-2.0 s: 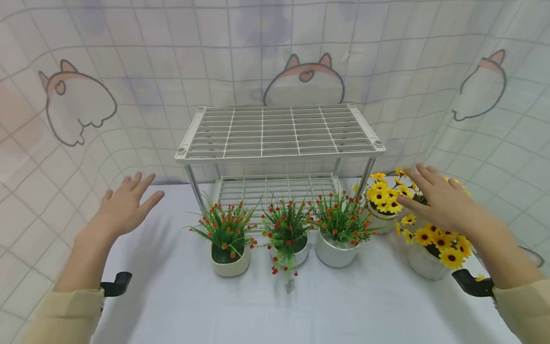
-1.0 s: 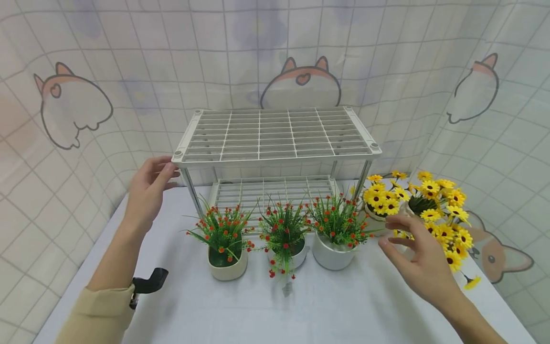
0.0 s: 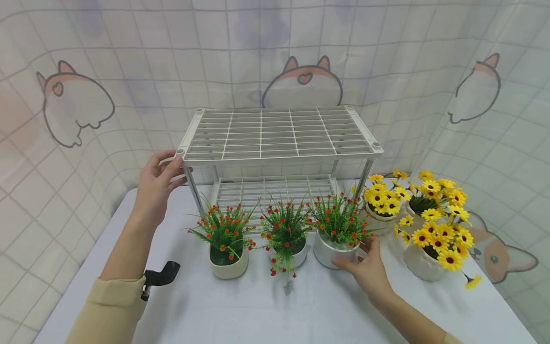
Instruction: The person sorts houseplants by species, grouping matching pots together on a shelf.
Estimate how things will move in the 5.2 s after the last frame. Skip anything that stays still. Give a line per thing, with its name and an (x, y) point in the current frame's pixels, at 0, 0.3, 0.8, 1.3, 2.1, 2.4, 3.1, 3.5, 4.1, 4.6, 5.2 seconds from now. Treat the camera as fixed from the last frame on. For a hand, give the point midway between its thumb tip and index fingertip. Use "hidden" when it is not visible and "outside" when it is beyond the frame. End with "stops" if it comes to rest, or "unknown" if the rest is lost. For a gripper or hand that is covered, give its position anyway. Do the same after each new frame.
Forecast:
red flowers in large white ribbed pot: (337, 236) (337, 235) (338, 235) (347, 232) (361, 217) (358, 202) (310, 133) (271, 110) (236, 104) (227, 101) (214, 96)
right hand: (345, 240) (338, 234) (336, 233) (344, 231) (351, 219) (345, 203) (302, 142) (267, 122) (242, 117) (236, 118) (228, 114)

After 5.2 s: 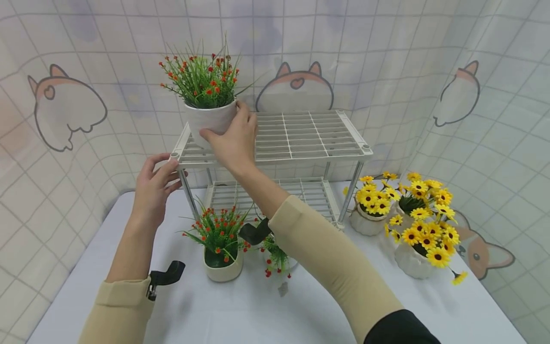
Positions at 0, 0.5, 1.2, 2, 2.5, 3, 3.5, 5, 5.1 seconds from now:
red flowers in small round white pot: (277, 251) (277, 251) (277, 251) (277, 251) (277, 251) (277, 251) (281, 240) (304, 234) (305, 230)
right hand: (222, 118) (225, 119) (249, 163) (317, 220) (307, 242) (294, 246) (287, 240) (305, 234) (307, 233)

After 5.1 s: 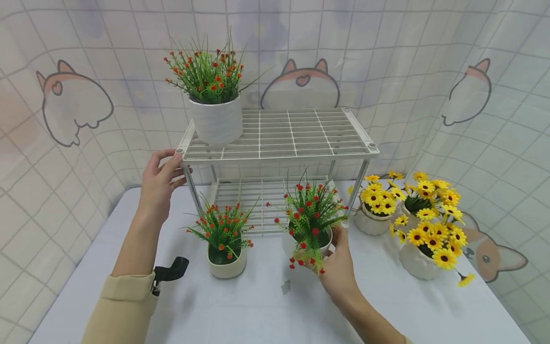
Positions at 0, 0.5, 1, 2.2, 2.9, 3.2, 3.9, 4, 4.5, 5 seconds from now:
red flowers in small round white pot: (309, 228) (315, 201) (311, 166) (285, 105) (279, 98) stops
right hand: (310, 232) (317, 211) (313, 178) (285, 122) (282, 116) (281, 114) (286, 117) (287, 119) (284, 158) (275, 207)

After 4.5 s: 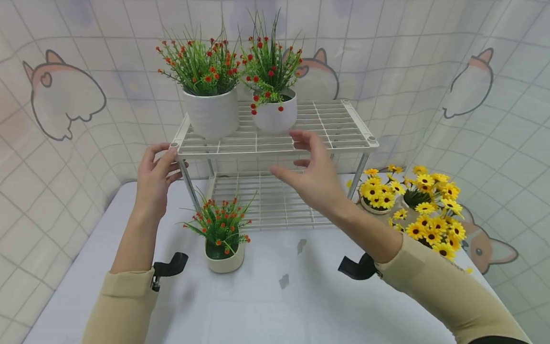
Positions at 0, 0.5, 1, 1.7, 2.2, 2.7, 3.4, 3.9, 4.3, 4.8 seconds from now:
red flowers in cream oval 'Life' pot: (222, 238) (222, 238) (222, 238) (222, 238) (226, 238) (232, 237) (235, 237) (231, 237) (235, 237) (236, 236)
right hand: (281, 152) (273, 203) (250, 238) (230, 245) (240, 244) (249, 243) (248, 242) (239, 245) (247, 243) (241, 242)

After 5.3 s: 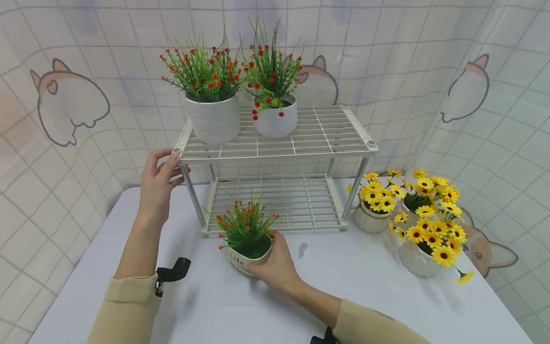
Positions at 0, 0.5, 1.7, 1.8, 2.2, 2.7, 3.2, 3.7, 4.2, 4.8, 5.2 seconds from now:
red flowers in cream oval 'Life' pot: (249, 241) (274, 231) (342, 169) (349, 153) (352, 111) (339, 97) (334, 96) stops
right hand: (258, 245) (280, 238) (340, 183) (347, 169) (352, 131) (341, 112) (336, 111) (345, 113) (362, 139) (380, 193) (387, 223)

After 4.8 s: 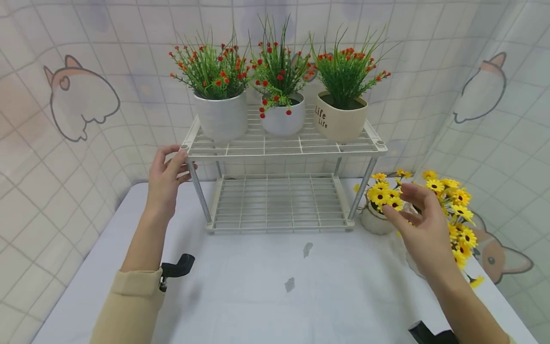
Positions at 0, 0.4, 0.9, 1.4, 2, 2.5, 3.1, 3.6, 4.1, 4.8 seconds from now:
yellow sunflowers in white faceted pot: (450, 245) (450, 245) (450, 245) (450, 245) (436, 246) (435, 245) (435, 246) (438, 250) (430, 255) (383, 246)
right hand: (388, 194) (394, 225) (405, 255) (438, 269) (444, 257) (438, 248) (434, 244) (434, 246) (422, 248) (367, 240)

